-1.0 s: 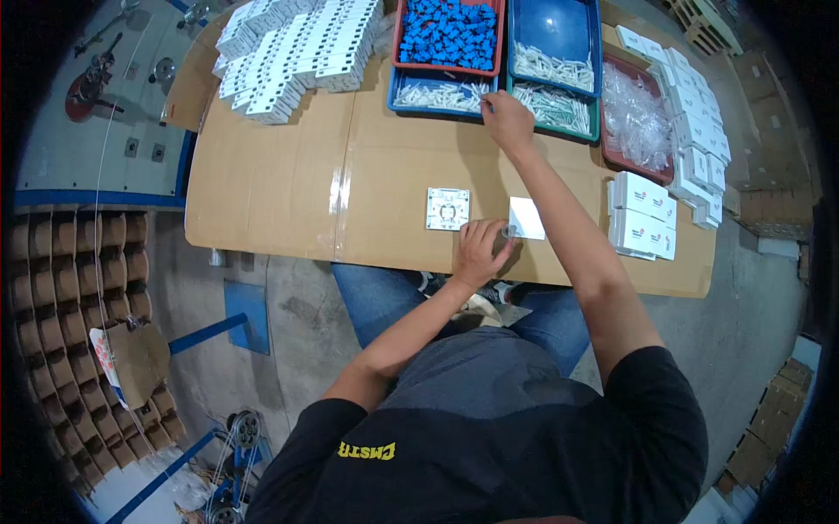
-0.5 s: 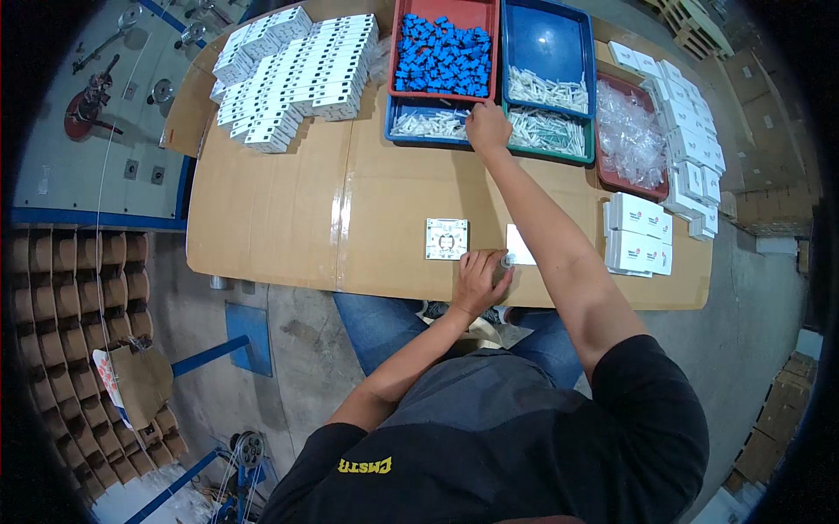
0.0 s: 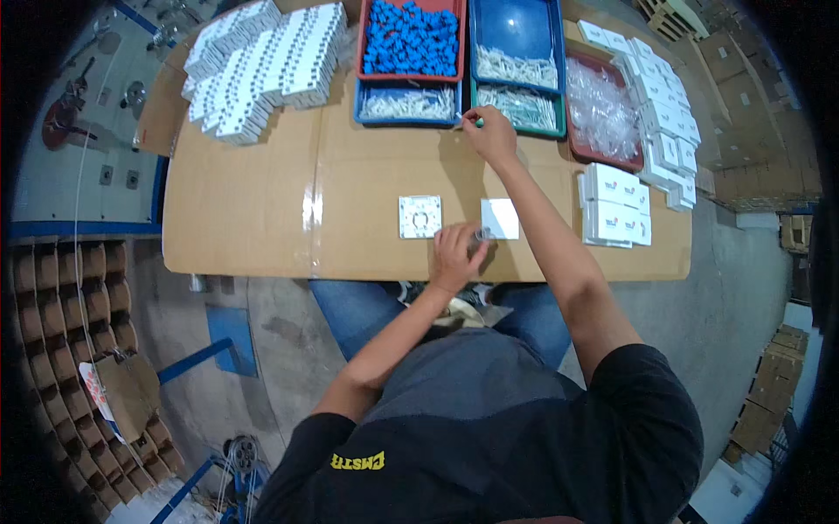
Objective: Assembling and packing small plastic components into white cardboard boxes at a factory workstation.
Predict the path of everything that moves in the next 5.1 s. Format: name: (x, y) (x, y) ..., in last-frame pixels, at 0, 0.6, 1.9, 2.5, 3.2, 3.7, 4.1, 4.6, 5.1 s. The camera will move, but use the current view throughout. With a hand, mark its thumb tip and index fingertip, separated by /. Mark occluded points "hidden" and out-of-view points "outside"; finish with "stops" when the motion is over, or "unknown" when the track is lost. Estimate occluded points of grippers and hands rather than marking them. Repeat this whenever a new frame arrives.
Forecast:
small white plastic piece: hidden hidden hidden hidden (539, 75) (509, 196) hidden hidden hidden
right hand: (466, 122)/(469, 119) (490, 232)/(491, 226) (521, 80)/(517, 77) (515, 78)/(518, 74) (531, 73)/(532, 74) (505, 200)/(506, 195) (491, 236)/(494, 232) (490, 223)/(491, 221) (538, 126)/(537, 123)

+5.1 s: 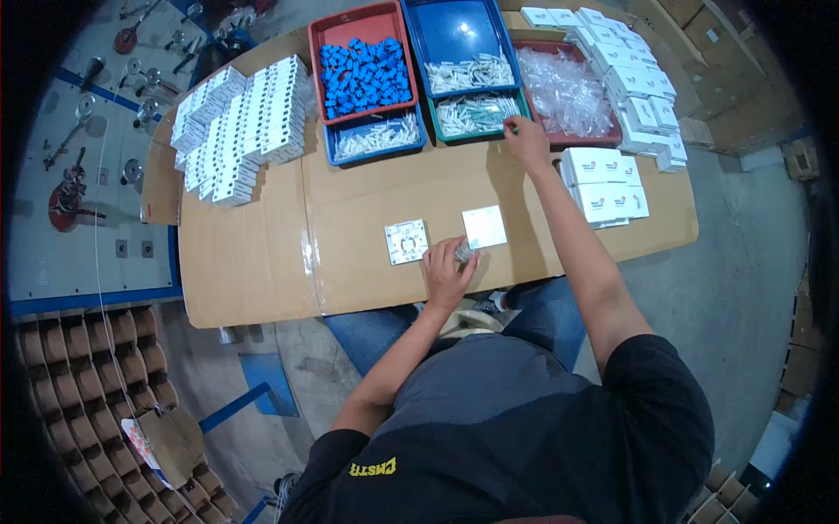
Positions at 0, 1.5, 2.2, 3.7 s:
small clear plastic bag: (463, 252) (466, 218) (466, 223) (454, 234)
thin white plastic stick: hidden (528, 145) (471, 205) hidden
left hand: (474, 256)/(462, 239) (441, 198)/(482, 195) (436, 201)/(486, 199) (435, 224)/(442, 210)
right hand: (506, 126)/(505, 124) (539, 147)/(543, 129) (483, 203)/(486, 186) (475, 218)/(471, 208)

